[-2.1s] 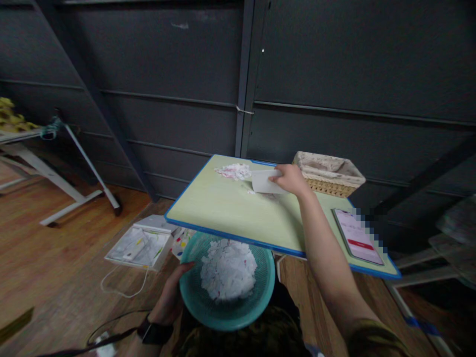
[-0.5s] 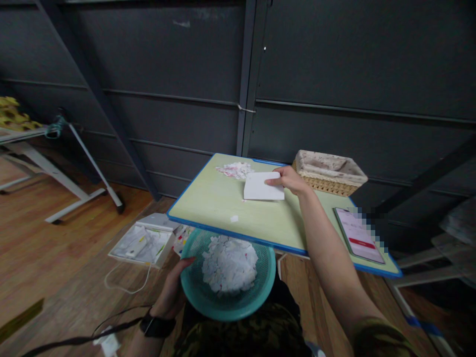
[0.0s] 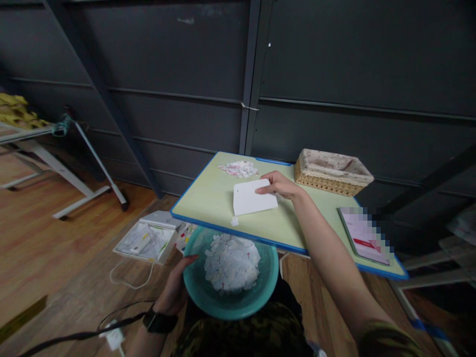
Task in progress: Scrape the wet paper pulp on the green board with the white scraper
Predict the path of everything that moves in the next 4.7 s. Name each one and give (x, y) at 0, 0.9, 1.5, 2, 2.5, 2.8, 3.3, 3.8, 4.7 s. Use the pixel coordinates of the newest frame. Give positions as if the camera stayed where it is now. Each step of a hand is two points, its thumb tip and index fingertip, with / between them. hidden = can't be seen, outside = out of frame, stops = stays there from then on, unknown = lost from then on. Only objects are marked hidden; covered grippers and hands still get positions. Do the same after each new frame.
white plastic scraper: (254, 197) (269, 166) (259, 175) (263, 174) (253, 173) (234, 188) (280, 172) (299, 176) (305, 175)
teal plastic colander of paper pulp: (231, 269) (231, 271) (233, 274) (232, 274) (233, 274) (231, 275) (233, 276) (239, 281) (238, 280)
left hand: (201, 257)/(206, 251) (201, 259)/(205, 253) (203, 258)/(205, 246) (203, 260)/(206, 251) (203, 260)/(207, 252) (203, 260)/(205, 252) (207, 261)/(208, 248) (212, 264)/(214, 264) (210, 263)/(216, 259)
right hand: (258, 195)/(260, 192) (272, 166)/(275, 167) (265, 174)/(264, 176) (268, 173)/(268, 174) (259, 178)/(256, 175) (238, 197)/(232, 191) (283, 175)/(281, 177) (303, 181)/(303, 179) (309, 179)/(309, 177)

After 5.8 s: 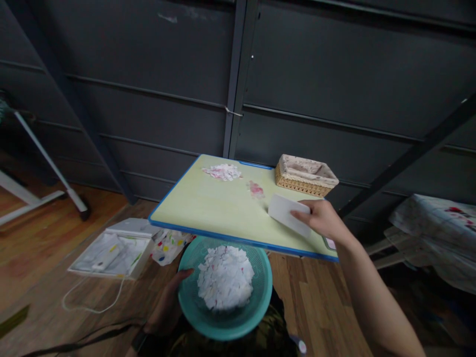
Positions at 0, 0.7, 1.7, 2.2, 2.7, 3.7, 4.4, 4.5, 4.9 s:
white plastic scraper: (289, 215) (266, 245) (262, 180) (246, 175) (243, 176) (253, 176) (248, 172) stops
left hand: (195, 271)/(202, 264) (189, 270)/(191, 259) (191, 277)/(194, 275) (198, 281)/(201, 277) (204, 282)/(206, 281) (206, 281)/(207, 280) (204, 281)/(209, 279) (204, 281)/(209, 279) (205, 280)/(209, 282)
right hand: (293, 210)/(297, 219) (272, 246)/(269, 249) (265, 179)/(267, 179) (250, 173)/(250, 170) (249, 173)/(248, 171) (257, 172)/(259, 169) (252, 171)/(252, 168) stops

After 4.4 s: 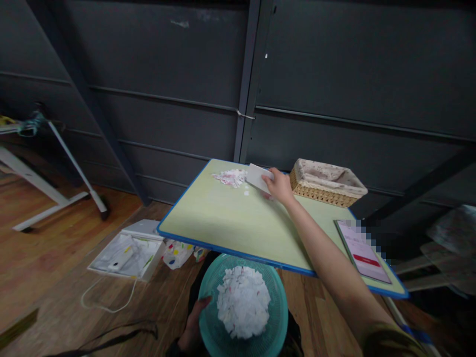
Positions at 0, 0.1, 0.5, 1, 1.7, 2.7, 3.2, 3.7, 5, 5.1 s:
white plastic scraper: (260, 178) (257, 180) (260, 181) (259, 182) (258, 182) (259, 192) (262, 189) (260, 192) (261, 201) (258, 205)
small clump of white paper pulp: (246, 193) (246, 193) (246, 193) (247, 192) (244, 196) (247, 205) (250, 204) (251, 206) (245, 217) (241, 219)
right hand: (264, 177)/(264, 174) (262, 178)/(262, 175) (265, 178)/(265, 175) (263, 181)/(262, 179) (263, 181)/(263, 180) (263, 188)/(266, 188) (267, 185)/(269, 186) (265, 187)/(267, 188) (266, 200)/(271, 196) (264, 205)/(269, 199)

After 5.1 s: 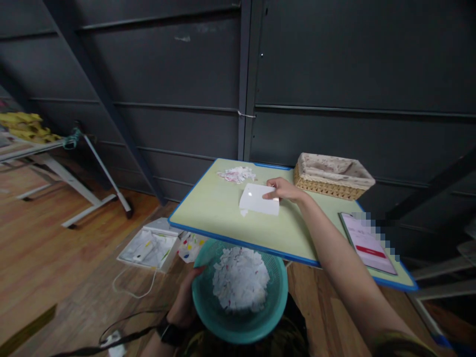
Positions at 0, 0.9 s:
white plastic scraper: (260, 199) (267, 181)
left hand: (209, 269)/(215, 264) (199, 266)/(203, 264)
right hand: (264, 198)/(270, 193) (269, 180)/(277, 177)

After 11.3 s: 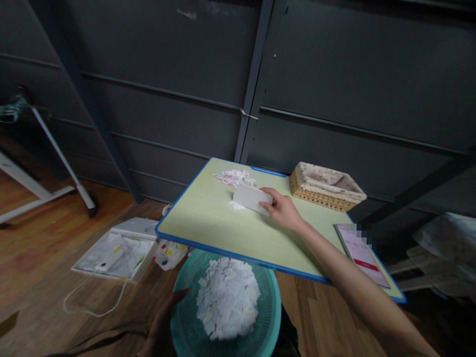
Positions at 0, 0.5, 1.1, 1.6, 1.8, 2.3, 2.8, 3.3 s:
white plastic scraper: (252, 199) (243, 204) (248, 219) (239, 229) (247, 202) (231, 238) (273, 183) (262, 184)
small clump of white paper pulp: (238, 206) (232, 212) (226, 235) hidden hidden hidden hidden hidden
right hand: (263, 201)/(259, 190) (256, 209)/(251, 201) (259, 222)/(259, 217) (252, 233)/(247, 221) (253, 207)/(252, 191) (244, 238)/(233, 218) (279, 188)/(281, 175) (271, 191)/(267, 176)

